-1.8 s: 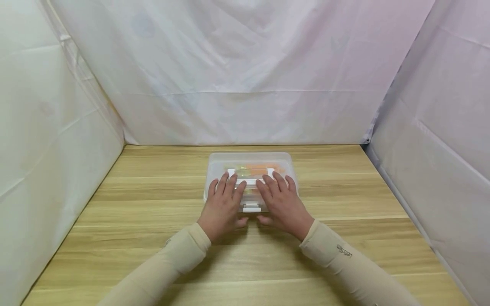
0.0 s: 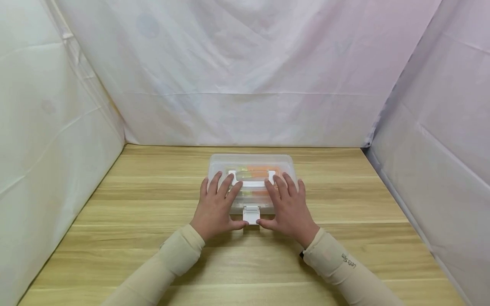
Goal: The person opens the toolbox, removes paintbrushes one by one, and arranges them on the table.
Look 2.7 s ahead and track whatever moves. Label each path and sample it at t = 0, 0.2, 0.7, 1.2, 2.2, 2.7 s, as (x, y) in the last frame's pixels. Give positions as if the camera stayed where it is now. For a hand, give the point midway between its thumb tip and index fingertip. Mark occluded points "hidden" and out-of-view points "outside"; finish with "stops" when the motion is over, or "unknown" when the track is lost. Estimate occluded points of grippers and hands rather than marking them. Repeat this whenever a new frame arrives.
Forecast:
left hand: (244, 204) (243, 205) (243, 205) (241, 204) (240, 190) (238, 179)
right hand: (263, 203) (263, 204) (264, 202) (274, 195) (273, 187) (277, 179)

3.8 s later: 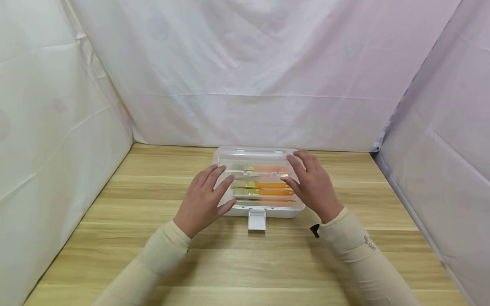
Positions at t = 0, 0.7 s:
left hand: (233, 190) (227, 200)
right hand: (287, 168) (287, 156)

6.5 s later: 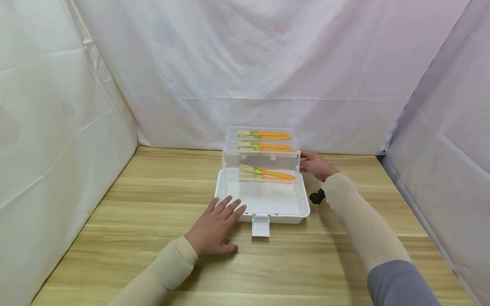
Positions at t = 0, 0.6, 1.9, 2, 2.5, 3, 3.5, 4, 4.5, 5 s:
left hand: (242, 228) (242, 230) (252, 219) unknown
right hand: (294, 157) (297, 163) (288, 165) (285, 166) (275, 168) (270, 171) (267, 172) stops

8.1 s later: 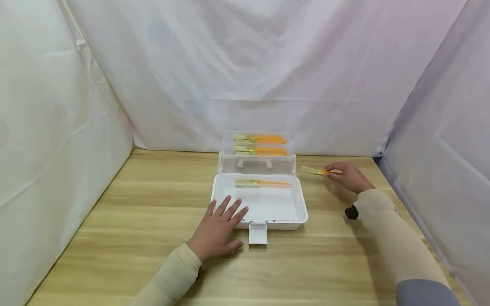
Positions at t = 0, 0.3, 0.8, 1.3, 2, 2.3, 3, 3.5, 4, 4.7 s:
right hand: (328, 174) (328, 175) (326, 176) (325, 177) (326, 174) (324, 166) (301, 168) (284, 176) (274, 178) (263, 180)

